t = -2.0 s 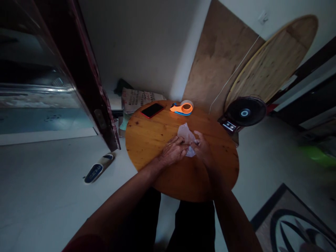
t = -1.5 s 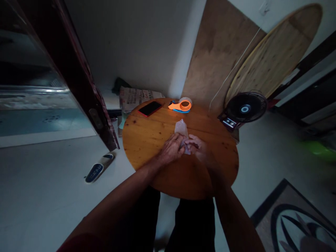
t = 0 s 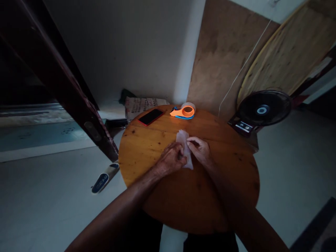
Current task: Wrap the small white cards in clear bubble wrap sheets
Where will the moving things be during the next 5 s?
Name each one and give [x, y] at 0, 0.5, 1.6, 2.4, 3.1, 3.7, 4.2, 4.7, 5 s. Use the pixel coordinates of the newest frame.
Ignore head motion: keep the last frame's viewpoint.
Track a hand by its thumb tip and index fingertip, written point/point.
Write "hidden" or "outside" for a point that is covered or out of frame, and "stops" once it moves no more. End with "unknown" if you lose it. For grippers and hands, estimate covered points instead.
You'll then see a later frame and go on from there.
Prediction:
clear bubble wrap with small white card: [185, 148] [185, 149] [185, 149] [185, 147] [187, 147] [187, 148] [187, 150] [185, 159] [184, 160]
left hand: [184, 158]/[183, 156] [184, 158]/[182, 156] [185, 159]/[189, 155] [185, 159]/[188, 153] [186, 160]/[192, 155] [184, 160]/[192, 155] [184, 159]/[184, 152] unknown
right hand: [189, 142]/[186, 142] [187, 143]/[182, 141] [192, 141]/[190, 140] [184, 142]/[186, 144] [187, 138]/[188, 143] [187, 139]/[187, 142] [189, 144]/[185, 143] [188, 158]/[181, 157] [189, 164]/[183, 161]

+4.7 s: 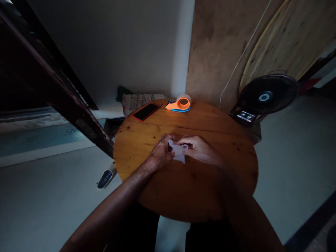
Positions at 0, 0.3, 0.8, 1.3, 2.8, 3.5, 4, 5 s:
clear bubble wrap with small white card: [178, 150] [178, 152] [178, 156] [178, 156] [174, 142] [172, 145] [174, 149] [175, 150]
right hand: [181, 150]/[174, 149] [181, 156]/[176, 153] [180, 158]/[182, 159] [185, 155]/[181, 157] [176, 145]/[173, 136] [176, 143]/[171, 139] [177, 143]/[178, 150] [177, 142]/[171, 143]

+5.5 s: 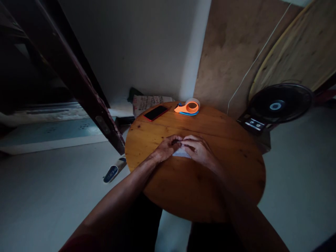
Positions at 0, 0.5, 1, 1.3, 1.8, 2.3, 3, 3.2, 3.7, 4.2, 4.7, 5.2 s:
right hand: [184, 146]/[178, 145] [184, 148]/[179, 145] [191, 140]/[187, 140] [185, 144]/[182, 145] [186, 145]/[181, 144] [186, 144]/[180, 144] [189, 143]/[183, 141] [187, 145]/[182, 144] stops

